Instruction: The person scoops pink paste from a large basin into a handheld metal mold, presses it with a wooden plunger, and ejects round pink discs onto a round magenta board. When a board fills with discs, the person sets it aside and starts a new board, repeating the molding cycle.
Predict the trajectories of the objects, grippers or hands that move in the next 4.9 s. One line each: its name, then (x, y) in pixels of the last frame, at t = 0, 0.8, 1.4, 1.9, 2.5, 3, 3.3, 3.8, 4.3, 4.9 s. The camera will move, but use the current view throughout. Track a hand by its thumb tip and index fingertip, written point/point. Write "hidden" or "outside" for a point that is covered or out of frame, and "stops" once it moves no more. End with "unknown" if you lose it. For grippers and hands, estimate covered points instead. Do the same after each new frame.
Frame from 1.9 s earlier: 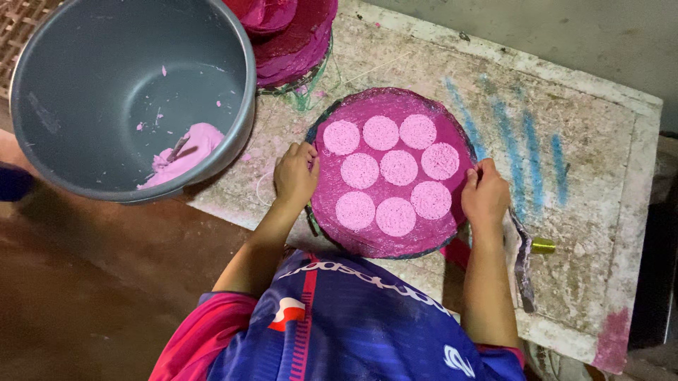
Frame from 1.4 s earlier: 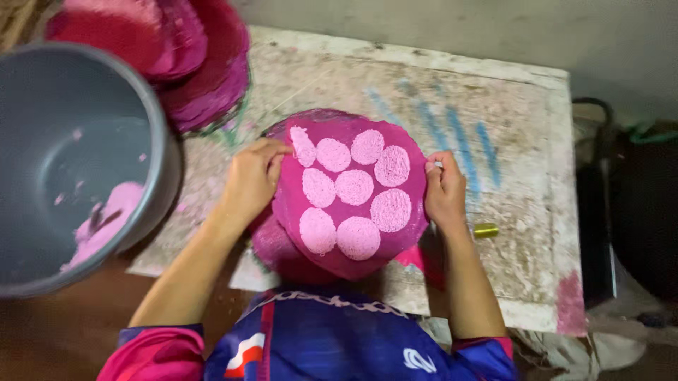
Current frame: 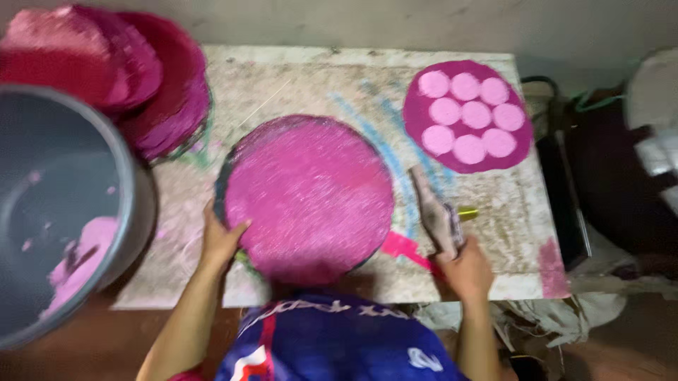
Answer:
two-handled mold with brass cylinder: (453, 219) (213, 273) (72, 360) (81, 281) outside outside outside (16, 308) (24, 304) (10, 261)
two-handled wooden plunger: (433, 215) (219, 305) outside (133, 198) outside outside outside outside outside outside
thin white ring: (183, 254) (183, 254) (183, 254) (183, 254) (219, 246) (247, 193) (172, 206) stops
small wooden spatula: (79, 259) (79, 259) (79, 259) (79, 259) (79, 259) (79, 259) (79, 259) (73, 220) (89, 258) (34, 204)
left hand: (249, 221)/(218, 194) (252, 334)/(271, 277) outside/(55, 374) (87, 303)/(102, 290) (23, 312)/(33, 303) outside outside outside outside outside
right hand: (443, 254)/(465, 244) (280, 310)/(280, 269) outside/(207, 349) (155, 205)/(131, 194) (228, 263)/(221, 250) (264, 225)/(259, 219) (170, 214)/(153, 200) (107, 206)/(117, 202) (128, 255)/(114, 253) (88, 186)/(98, 185)

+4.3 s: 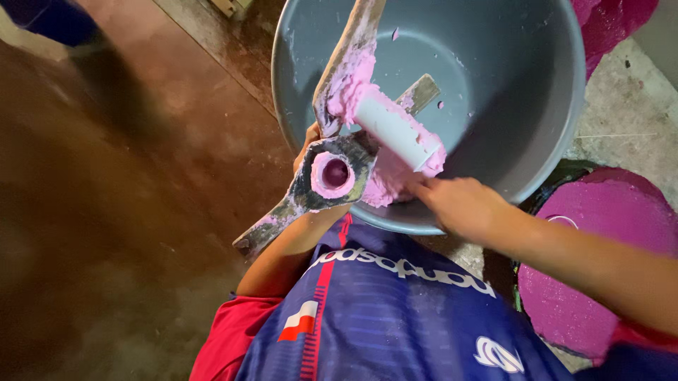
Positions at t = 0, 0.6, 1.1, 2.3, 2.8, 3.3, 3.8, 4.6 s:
two-handled mold with brass cylinder: (333, 173) (369, 143) (381, 148) (380, 134) (384, 123) (356, 87) (354, 56) (436, 189)
two-handled wooden plunger: (347, 85) (454, 64) (435, 99) (440, 78) (460, 70) outside outside (647, 206)
small wooden spatula: (411, 185) (502, 161) (442, 180) (443, 165) (440, 156) (417, 115) (411, 109) hidden
left hand: (367, 164)/(361, 140) (393, 141)/(389, 98) (393, 161)/(394, 112) (386, 137)/(392, 83) (393, 144)/(407, 92) (369, 78)/(355, 31) (362, 53)/(344, 3) (454, 226)/(476, 190)
right hand: (437, 207)/(412, 185) (560, 188)/(538, 175) (479, 212)/(469, 188) (452, 176)/(446, 155) (454, 169)/(447, 136) (428, 147)/(421, 110) (424, 139)/(422, 113) (629, 222)/(649, 123)

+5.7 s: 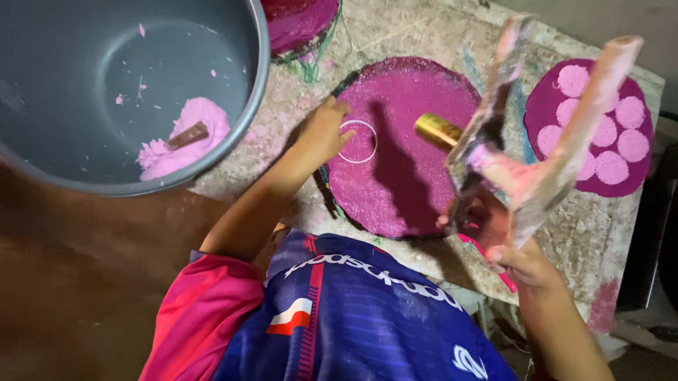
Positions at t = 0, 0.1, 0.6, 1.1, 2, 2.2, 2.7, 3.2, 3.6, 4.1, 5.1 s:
two-handled mold with brass cylinder: (474, 153) (481, 154) (371, 194) (391, 182) (376, 156) (359, 151) (371, 156) (359, 144) (466, 169) (495, 192) (487, 202)
two-handled wooden plunger: (551, 185) (554, 184) (429, 183) (431, 162) (409, 150) (392, 148) (404, 148) (397, 154) (511, 193) (533, 218) (515, 227)
thin white ring: (356, 141) (355, 143) (361, 172) (361, 172) (361, 172) (361, 172) (361, 172) (361, 172) (363, 180) (368, 130) (304, 38)
left hand: (352, 135)/(349, 112) (341, 132)/(336, 119) (322, 86)/(395, 77) (342, 106)/(360, 89) (343, 74)/(352, 79) (324, 71)/(335, 77) (335, 76)/(350, 82) (324, 70)/(357, 80) (362, 211)/(370, 148) (341, 126)/(334, 84) (313, 64)/(314, 65)
right hand: (492, 256)/(462, 186) (499, 258)/(468, 190) (461, 222)/(403, 233) (464, 192)/(436, 223) (426, 180)/(426, 203) (411, 181)/(407, 205) (424, 178)/(422, 208) (415, 191)/(401, 192) (493, 234)/(462, 193) (512, 263)/(478, 223) (498, 262)/(470, 226)

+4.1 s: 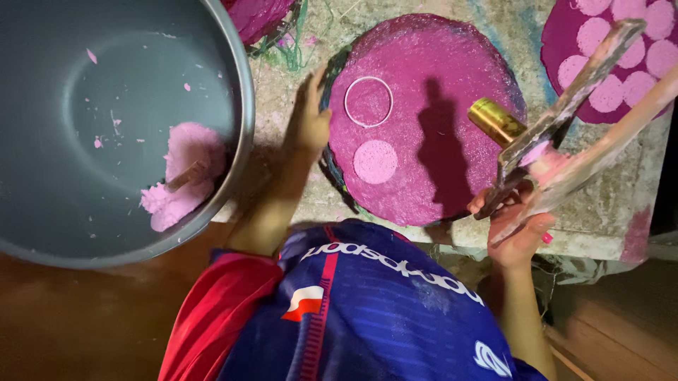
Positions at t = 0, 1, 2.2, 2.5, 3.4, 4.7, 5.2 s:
two-handled mold with brass cylinder: (524, 148) (515, 158) (402, 156) (394, 143) (367, 120) (459, 120) (491, 139)
two-handled wooden plunger: (572, 171) (551, 181) (444, 153) (429, 118) (397, 108) (490, 124) (518, 149)
thin white ring: (369, 102) (273, 9) (371, 147) (371, 147) (371, 147) (376, 142) (372, 141)
left hand: (338, 103)/(320, 56) (290, 38)/(293, 39) (336, 83)/(391, 72) (313, 36)/(340, 58) (298, 24)/(320, 51) (374, 175)/(363, 105) (371, 168)/(362, 105)
right hand: (554, 225)/(508, 183) (537, 223)/(498, 185) (464, 186)/(435, 210) (456, 141)/(454, 182) (419, 132)/(424, 136) (494, 181)/(459, 160) (511, 194)/(475, 170)

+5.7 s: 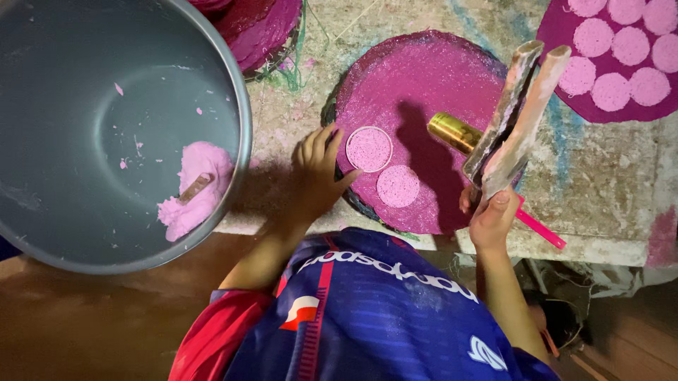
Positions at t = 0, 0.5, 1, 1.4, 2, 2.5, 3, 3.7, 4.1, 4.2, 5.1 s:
two-handled mold with brass cylinder: (487, 146) (481, 146) (496, 152) (498, 151) (516, 145) (499, 132) (479, 122) (273, 198) (173, 298) (125, 306) (64, 205)
two-handled wooden plunger: (513, 153) (507, 152) (520, 159) (522, 159) (542, 149) (524, 133) (504, 123) (312, 215) (181, 295) (155, 293) (27, 135)
thin white ring: (369, 149) (369, 148) (367, 149) (373, 140) (382, 64) stops
small wooden spatula: (196, 187) (196, 187) (196, 187) (196, 187) (196, 187) (196, 187) (196, 187) (196, 187) (196, 187) (196, 187) (213, 149)
left hand: (362, 172)/(341, 126) (376, 176)/(342, 118) (370, 177)/(334, 119) (377, 167)/(338, 107) (358, 162)/(337, 130) (361, 169)/(331, 138) (355, 170)/(326, 142) (311, 232)/(322, 176) (165, 276)/(186, 249) (127, 283)/(138, 258) (85, 186)/(71, 177)
right hand: (509, 198)/(477, 177) (504, 197)/(473, 177) (518, 199)/(482, 182) (519, 199)/(483, 183) (536, 193)/(495, 178) (522, 174)/(483, 165) (501, 163)/(466, 155) (351, 239)/(357, 190) (192, 282)/(208, 242) (164, 293)/(196, 260) (209, 157)/(208, 150)

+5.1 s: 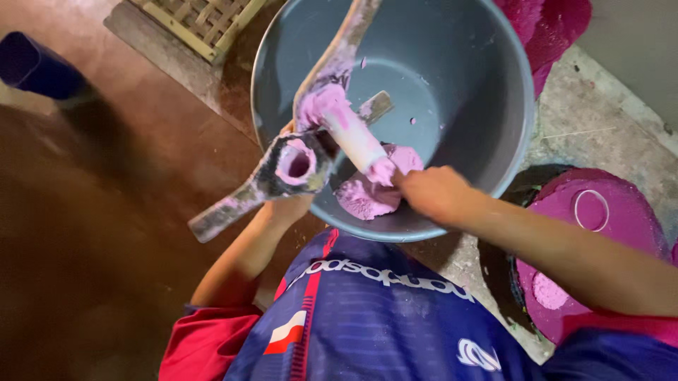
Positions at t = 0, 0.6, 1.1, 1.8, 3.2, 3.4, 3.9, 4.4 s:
two-handled mold with brass cylinder: (297, 164) (322, 161) (332, 128) (338, 137) (316, 80) (335, 80) (335, 106) (485, 243)
two-handled wooden plunger: (323, 93) (346, 97) (367, 63) (388, 84) outside outside (393, 23) (673, 308)
small wooden spatula: (396, 178) (398, 177) (445, 166) (408, 152) (385, 116) (382, 113) (391, 202) (391, 202)
left hand: (327, 160)/(322, 146) (350, 150)/(331, 117) (347, 129)/(335, 79) (349, 140)/(348, 95) (336, 87)/(320, 49) (340, 88)/(321, 44) (348, 130)/(355, 101) (494, 277)/(497, 250)
right hand: (410, 190)/(403, 180) (418, 194)/(411, 190) (502, 178)/(475, 165) (488, 186)/(469, 167) (409, 156)/(407, 138) (398, 142)/(398, 123) (429, 149)/(421, 119) (660, 323)/outside

